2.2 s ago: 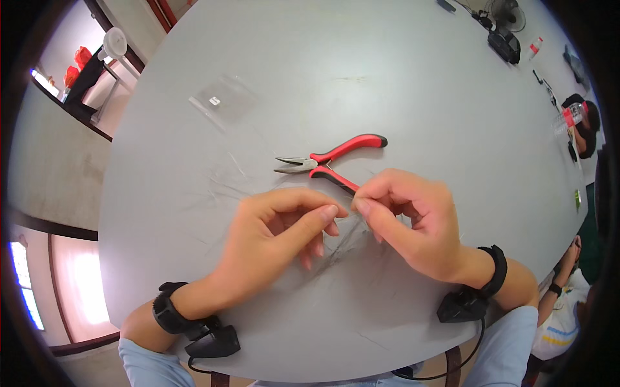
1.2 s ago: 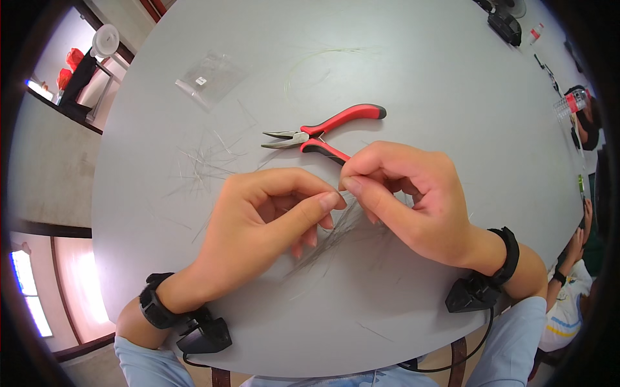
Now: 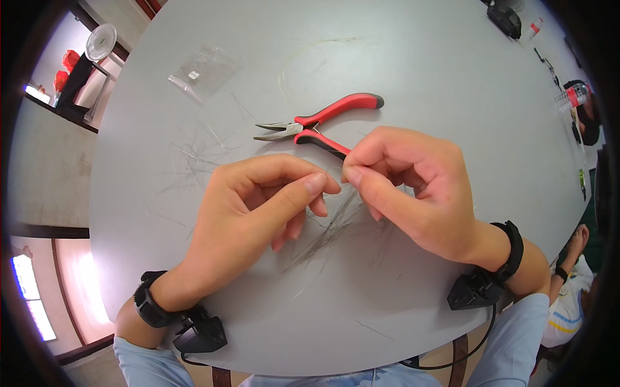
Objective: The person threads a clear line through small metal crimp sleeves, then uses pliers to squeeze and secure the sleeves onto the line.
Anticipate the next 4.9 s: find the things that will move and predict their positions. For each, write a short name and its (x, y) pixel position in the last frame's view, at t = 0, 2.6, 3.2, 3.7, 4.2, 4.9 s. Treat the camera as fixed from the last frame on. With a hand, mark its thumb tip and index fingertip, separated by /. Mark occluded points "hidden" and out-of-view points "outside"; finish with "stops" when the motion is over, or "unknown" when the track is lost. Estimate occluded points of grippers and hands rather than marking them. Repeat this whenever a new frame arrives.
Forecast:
thin clear line: (343, 172) (339, 176) (331, 180) (343, 182) (367, 170) (363, 176)
thin needle-like metal sleeve: (329, 179) hidden (327, 188) (340, 189) (355, 178) (356, 177)
right hand: (363, 176)/(358, 183) (359, 180)/(354, 187) (352, 183)/(345, 190) (365, 182)/(358, 182) (388, 169)/(379, 170) (384, 173)/(376, 172)

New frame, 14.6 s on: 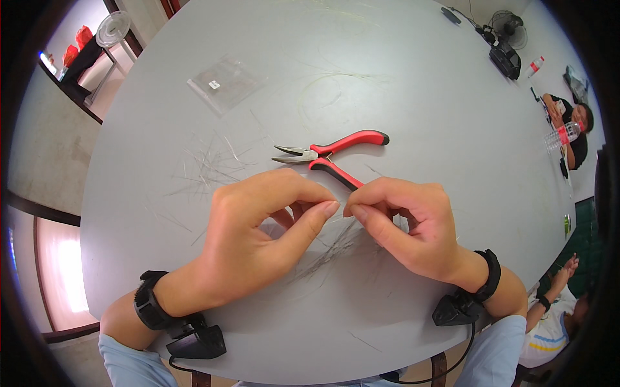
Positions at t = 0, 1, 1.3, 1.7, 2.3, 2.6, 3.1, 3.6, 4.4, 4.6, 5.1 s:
red and black bent-nose pliers: (324, 157) (324, 157) (324, 157) (324, 157) (324, 157) (324, 157) (324, 157) (324, 157) (338, 122) (354, 138) (351, 167)
thin clear line: hidden (341, 210) (341, 209) (339, 217) (343, 224) (347, 224) (360, 235) (311, 195) (295, 164) (291, 159) (306, 176)
thin needle-like metal sleeve: hidden hidden (338, 207) (337, 219) hidden hidden hidden hidden (286, 133) (281, 123) (294, 146)

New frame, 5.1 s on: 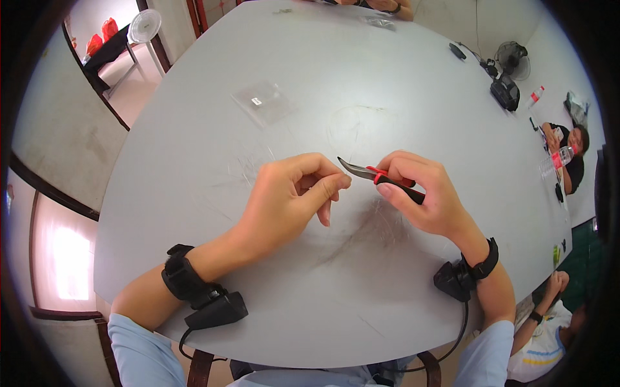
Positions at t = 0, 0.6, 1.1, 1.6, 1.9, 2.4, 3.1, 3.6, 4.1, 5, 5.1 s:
red and black bent-nose pliers: (383, 178) (384, 173) (413, 142) (322, 145) (341, 145) (366, 168) stops
thin clear line: (350, 182) (340, 178) (343, 193) (357, 209) (358, 197) (353, 189) (363, 186) (377, 145) (369, 110) stops
thin needle-like metal sleeve: (344, 158) (343, 153) (389, 107) (275, 134) (271, 156) (271, 156) (271, 156) hidden hidden hidden hidden
left hand: (338, 179)/(343, 189) (336, 175)/(337, 186) (338, 188)/(335, 200) (347, 209)/(341, 216) (346, 198)/(346, 208) (341, 183)/(341, 198) (349, 193)/(345, 206) (318, 150)/(321, 175) (306, 136)/(311, 145) (354, 239)/(346, 225) (350, 237)/(343, 224)
right hand: (383, 187)/(395, 188) (384, 179)/(396, 190) (411, 146)/(418, 170) (330, 153)/(350, 163) (341, 155)/(356, 153) (368, 178)/(380, 175) (374, 180)/(373, 185) (398, 143)/(396, 155) (384, 103)/(383, 111) (414, 112)/(414, 117) (401, 131)/(400, 133)

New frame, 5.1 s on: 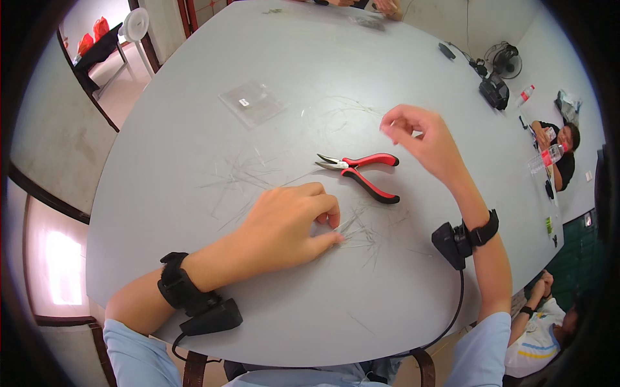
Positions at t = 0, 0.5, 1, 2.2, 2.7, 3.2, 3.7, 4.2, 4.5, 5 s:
left hand: (339, 236)/(331, 223) (320, 213)/(318, 205) (318, 229)/(310, 216) (321, 216)/(313, 209) (324, 210)/(322, 202) stops
right hand: (389, 130)/(388, 132) (374, 198)/(381, 186) (375, 191)/(385, 181) (451, 227)/(455, 221) (452, 226)/(456, 224) (441, 236)/(446, 235) (436, 240)/(438, 234) (435, 238)/(439, 236) (435, 243)/(438, 238) (433, 244)/(436, 241)

